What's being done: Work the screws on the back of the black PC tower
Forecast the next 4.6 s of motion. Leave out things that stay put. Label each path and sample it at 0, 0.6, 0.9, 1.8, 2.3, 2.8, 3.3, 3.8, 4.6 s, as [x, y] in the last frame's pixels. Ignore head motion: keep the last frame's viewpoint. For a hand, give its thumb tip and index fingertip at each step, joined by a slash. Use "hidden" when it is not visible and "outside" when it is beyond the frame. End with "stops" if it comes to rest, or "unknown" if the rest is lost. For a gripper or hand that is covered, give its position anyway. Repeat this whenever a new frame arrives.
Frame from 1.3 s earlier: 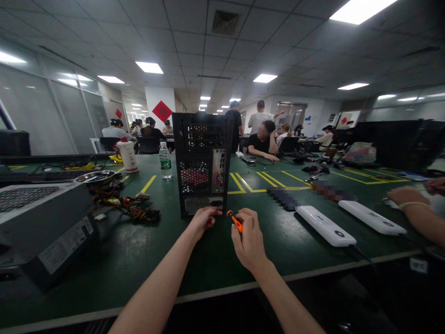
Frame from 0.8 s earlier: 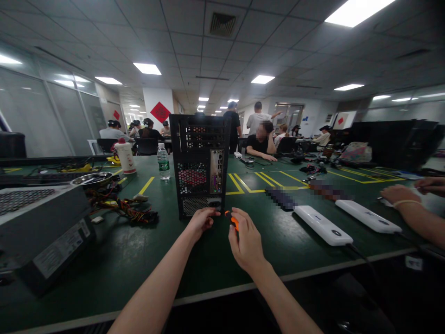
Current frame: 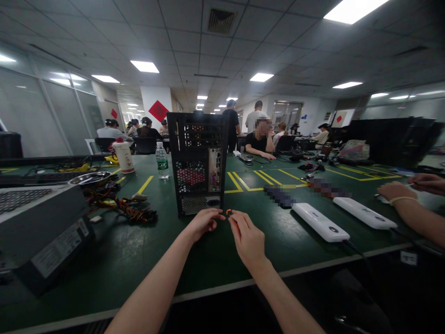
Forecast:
orange and black screwdriver: [229, 213] [229, 227] [229, 225] [225, 234] [228, 232] [228, 230] stops
left hand: [219, 213]/[223, 211] [225, 212]/[227, 220] [225, 212]/[226, 219] [229, 215]/[227, 222] [227, 216]/[228, 218] [228, 215]/[229, 217] [228, 215]/[229, 216] [221, 212]/[223, 214] [214, 211]/[216, 207]
right hand: [233, 223]/[229, 216] [228, 228]/[225, 221] [230, 228]/[227, 221] [224, 234]/[222, 231] [227, 231]/[224, 228] [227, 231]/[225, 227] [230, 233]/[227, 224] [224, 228]/[228, 224] [227, 221]/[225, 223]

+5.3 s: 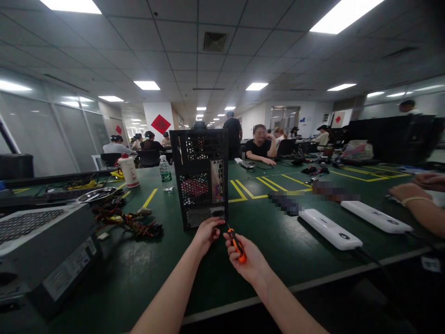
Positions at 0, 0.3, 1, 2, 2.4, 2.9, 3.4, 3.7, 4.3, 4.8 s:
orange and black screwdriver: [235, 242] [236, 244] [229, 243] [227, 245] [224, 245] [222, 245] [221, 245] [222, 245] [225, 242] [223, 234]
left hand: [220, 222]/[222, 217] [220, 222]/[221, 217] [217, 226]/[220, 218] [217, 224]/[220, 219] [218, 219]/[221, 224] [219, 218]/[218, 225] [220, 220]/[218, 228] [220, 219]/[219, 228] [216, 224]/[219, 219] [217, 224]/[220, 220]
right hand: [234, 234]/[229, 235] [234, 236]/[234, 238] [227, 235]/[224, 236] [223, 236]/[221, 236] [222, 235]/[218, 238] [221, 236]/[217, 240] [222, 237]/[216, 240] [223, 238]/[219, 239] [231, 242]/[229, 238] [225, 243]/[222, 235]

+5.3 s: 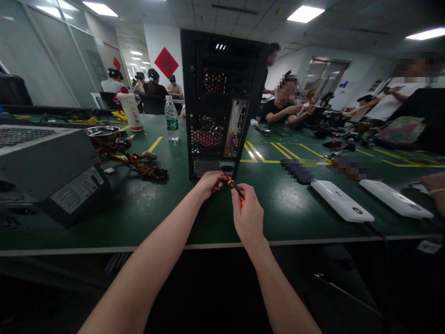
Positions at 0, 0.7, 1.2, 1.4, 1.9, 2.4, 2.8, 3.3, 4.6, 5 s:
orange and black screwdriver: [235, 187] [233, 190] [230, 193] [225, 196] [228, 196] [231, 193] stops
right hand: [236, 193]/[237, 187] [233, 197]/[233, 189] [228, 200]/[229, 191] [224, 204]/[223, 192] [226, 204]/[225, 192] [231, 201]/[229, 189] [233, 197]/[232, 188] [233, 198]/[231, 189] [235, 196]/[234, 187] [229, 196]/[234, 186]

